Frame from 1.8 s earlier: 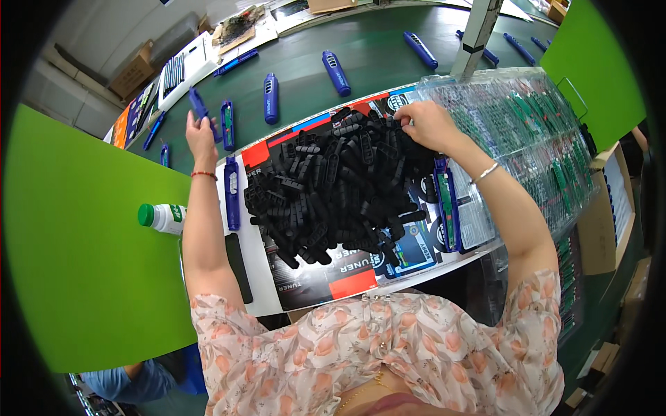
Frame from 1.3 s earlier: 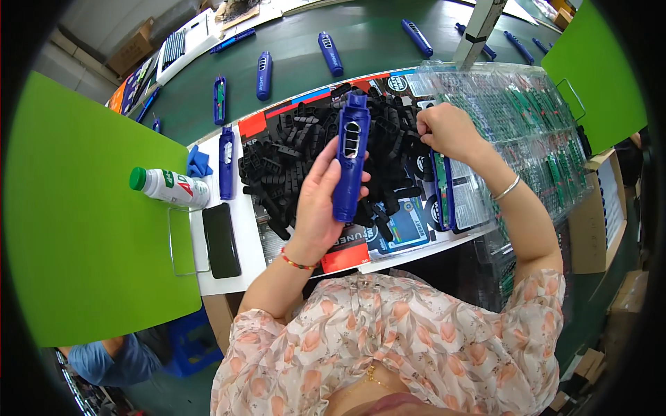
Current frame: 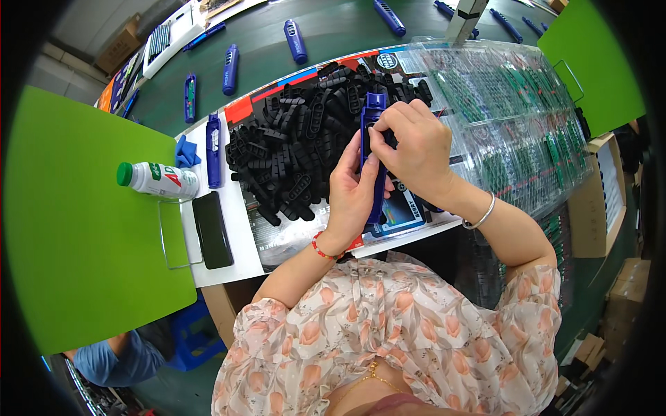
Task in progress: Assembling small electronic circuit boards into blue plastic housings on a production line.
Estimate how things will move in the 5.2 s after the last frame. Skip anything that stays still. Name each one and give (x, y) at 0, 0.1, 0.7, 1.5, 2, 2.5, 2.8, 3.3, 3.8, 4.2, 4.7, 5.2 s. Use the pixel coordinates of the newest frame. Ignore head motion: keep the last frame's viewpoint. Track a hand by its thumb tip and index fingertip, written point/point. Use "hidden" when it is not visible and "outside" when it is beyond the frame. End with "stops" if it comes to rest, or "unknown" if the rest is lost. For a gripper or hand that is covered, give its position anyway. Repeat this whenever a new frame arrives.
blue plastic housing: (373, 158) (371, 158) (397, 149) (338, 135) (290, 151) (291, 156) (291, 159) (279, 167) (243, 145) (230, 46) (234, 59) (234, 59)
blue plastic housing: (230, 69) (230, 69) (230, 69) (230, 69) (230, 69) (230, 69) (230, 69) (230, 69) (230, 69) (230, 69) (230, 69) (193, 63)
blue plastic housing: (296, 41) (296, 41) (296, 41) (296, 41) (296, 41) (296, 41) (296, 41) (296, 41) (296, 41) (296, 41) (296, 41) (211, 70)
black rubber button pad: (373, 141) (371, 140) (374, 136) (333, 117) (316, 122) (318, 126) hidden hidden hidden hidden hidden hidden
green circuit board with wires: hidden hidden hidden (424, 61) (305, 154) (297, 162) (290, 163) (280, 172) (241, 142) (228, 43) (234, 59) (234, 59)
left hand: (378, 155)/(370, 130) (376, 154)/(369, 129) (377, 150)/(372, 125) (320, 129)/(327, 108) (302, 136)/(309, 110) (303, 138)/(312, 112) (305, 139)/(313, 115) (296, 143)/(305, 118) (288, 126)/(280, 99) (254, 45)/(251, 37) (195, 71)/(189, 76) (217, 78)/(207, 87)
right hand: (380, 130)/(388, 130) (381, 131)/(384, 121) (445, 75)/(445, 55) (442, 34)/(441, 15) (343, 117)/(341, 96) (334, 122)/(327, 104) (327, 126)/(320, 111) (321, 130)/(314, 116) (323, 125)/(319, 60) (378, 131)/(365, 98) (416, 141)/(407, 129) (413, 153)/(407, 144)

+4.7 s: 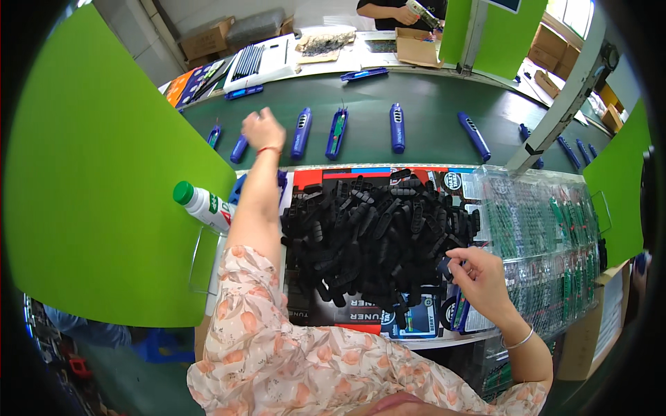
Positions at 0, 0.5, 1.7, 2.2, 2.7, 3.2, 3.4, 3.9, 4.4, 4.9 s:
blue plastic housing: (240, 146) (283, 128) hidden hidden (274, 217) stops
blue plastic housing: (301, 133) (294, 135) hidden hidden (297, 277) stops
blue plastic housing: (396, 127) (396, 127) (396, 127) (401, 130) (424, 305) (420, 303) (421, 303) (422, 306) (438, 317) (443, 312)
left hand: (271, 116)/(263, 118) (289, 132)/(276, 136) (357, 137)/(347, 125) (373, 137)/(366, 109) (406, 285)/(413, 262) (413, 293)/(416, 258) (413, 292)/(418, 261) (416, 290)/(418, 264) (420, 291)/(423, 264) (425, 291)/(429, 267)
right hand: (453, 268)/(450, 256) (447, 279)/(445, 270) (476, 291)/(474, 283) (476, 218)/(472, 216) (464, 203)/(464, 202) (436, 275)/(433, 264) (434, 276)/(430, 265) (431, 279)/(429, 269) (435, 284)/(447, 245) (544, 201)/(543, 196)

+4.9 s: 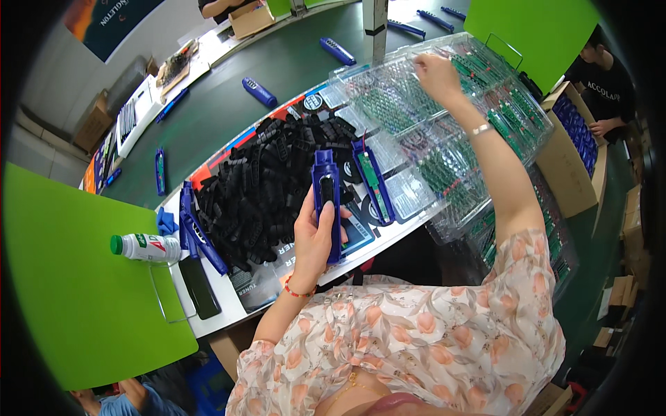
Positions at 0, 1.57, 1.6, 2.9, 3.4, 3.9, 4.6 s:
blue plastic housing: (327, 205) (309, 209) (309, 209) (185, 143) (172, 160) stops
blue plastic housing: (259, 92) (259, 92) (259, 92) (259, 92) (204, 117) (206, 153) (322, 209)
black rubber button pad: hidden hidden hidden (341, 200) (341, 200) (331, 172) (323, 200)
green circuit board with wires: hidden (326, 207) (326, 207) (183, 140) (172, 161) stops
left hand: (332, 202)/(327, 180) (308, 197)/(313, 172) (309, 197)/(314, 172) (185, 142)/(185, 141) (230, 114)/(216, 106) (232, 147)/(233, 121) (327, 217)/(320, 188)
right hand: (423, 66)/(421, 63) (336, 185)/(334, 164) (336, 185)/(333, 165) (381, 198)/(378, 188) (347, 198)/(344, 187) (338, 175)/(334, 166) (331, 194)/(326, 189)

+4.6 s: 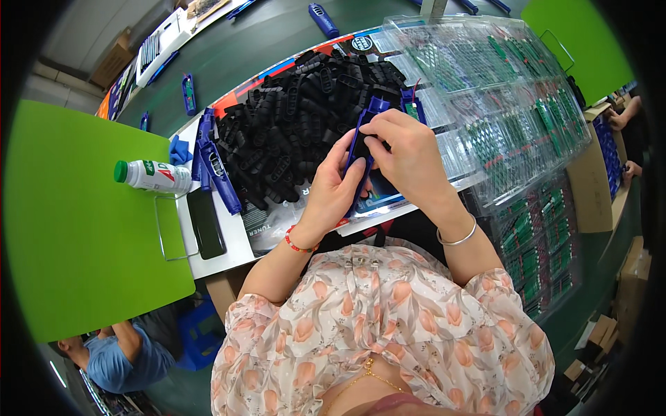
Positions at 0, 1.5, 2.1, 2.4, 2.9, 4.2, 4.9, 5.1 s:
blue plastic housing: (362, 152) (383, 140) (383, 142) (384, 145) (380, 154) (363, 155) (350, 154) (351, 155)
black rubber button pad: (361, 144) (381, 123) (383, 125) (386, 128) hidden hidden hidden hidden
green circuit board with wires: hidden (440, 135) (392, 155) (388, 155) (376, 159) (359, 160) (352, 160) (349, 161)
left hand: (362, 163)/(358, 131) (368, 133)/(374, 115) (367, 138)/(373, 116) (371, 141)/(377, 118) (366, 146)/(378, 125) (352, 144)/(366, 125) (343, 138)/(361, 121) (345, 141)/(358, 125)
right hand: (373, 137)/(368, 130) (471, 106)/(473, 87) (414, 136)/(417, 118) (408, 131)/(408, 115) (397, 133)/(397, 118) (381, 129)/(383, 120) (374, 127)/(375, 117) (370, 130)/(372, 121)

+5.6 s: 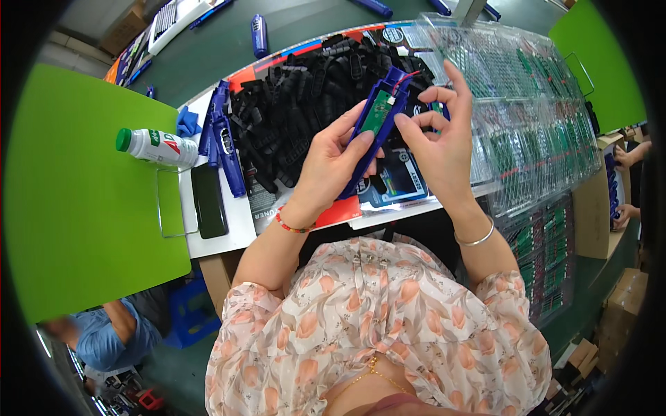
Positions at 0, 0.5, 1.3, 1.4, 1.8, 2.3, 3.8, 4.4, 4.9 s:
blue plastic housing: (374, 132) (218, 37) (186, 86) stops
blue plastic housing: (259, 35) (259, 35) (252, 25) (275, 16) (391, 117) (410, 134) (411, 134) (403, 131) (390, 130)
black rubber button pad: hidden (409, 140) (426, 125) (424, 116) (393, 105) (407, 117) (408, 117) (404, 114) (395, 113)
green circuit board with wires: (371, 128) (214, 39) (207, 54) stops
left hand: (373, 135)/(370, 100) (209, 50)/(209, 41) (250, 36)/(240, 28) (273, 24)/(271, 11) (372, 117)/(379, 92) (388, 136)/(393, 109) (392, 131)/(402, 115) (387, 126)/(400, 109) (373, 128)/(386, 107)
right hand: (399, 121)/(433, 70) (430, 148)/(430, 135) (434, 128)/(432, 123) (437, 118)/(435, 110) (405, 105)/(401, 93) (417, 118)/(439, 80) (543, 107)/(541, 101) (548, 130)/(553, 124) (467, 116)/(474, 95)

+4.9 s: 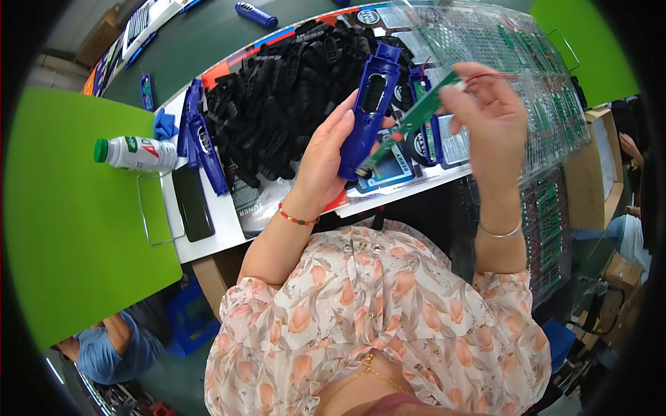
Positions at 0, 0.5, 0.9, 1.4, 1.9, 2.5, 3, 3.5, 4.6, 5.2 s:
blue plastic housing: (368, 111) (365, 120) (366, 124) (366, 124) (354, 119) outside (182, 50) (159, 69) stops
blue plastic housing: (256, 15) (256, 15) (256, 15) (256, 15) (256, 15) (256, 15) (256, 15) (195, 37) (359, 127) (377, 128)
black rubber button pad: hidden hidden hidden hidden hidden hidden hidden hidden (359, 113) (375, 111)
green circuit board with wires: (410, 121) (371, 127) (366, 129) (363, 124) (350, 116) outside (180, 46) (159, 69) stops
left hand: (350, 110)/(363, 89) (344, 119)/(359, 96) (346, 122)/(361, 98) (355, 128)/(359, 102) (351, 129)/(345, 97) (227, 48)/(228, 41) (181, 66)/(179, 68) (207, 41)/(195, 40) (357, 129)/(352, 98) (372, 129)/(369, 97)
right hand: (449, 89)/(454, 67) (387, 100)/(390, 83) (381, 103)/(383, 82) (373, 109)/(376, 87) (361, 104)/(379, 58) (360, 91)/(370, 63) (370, 146)/(371, 133) (380, 150)/(372, 139) (372, 106)/(372, 95) (396, 101)/(407, 51)

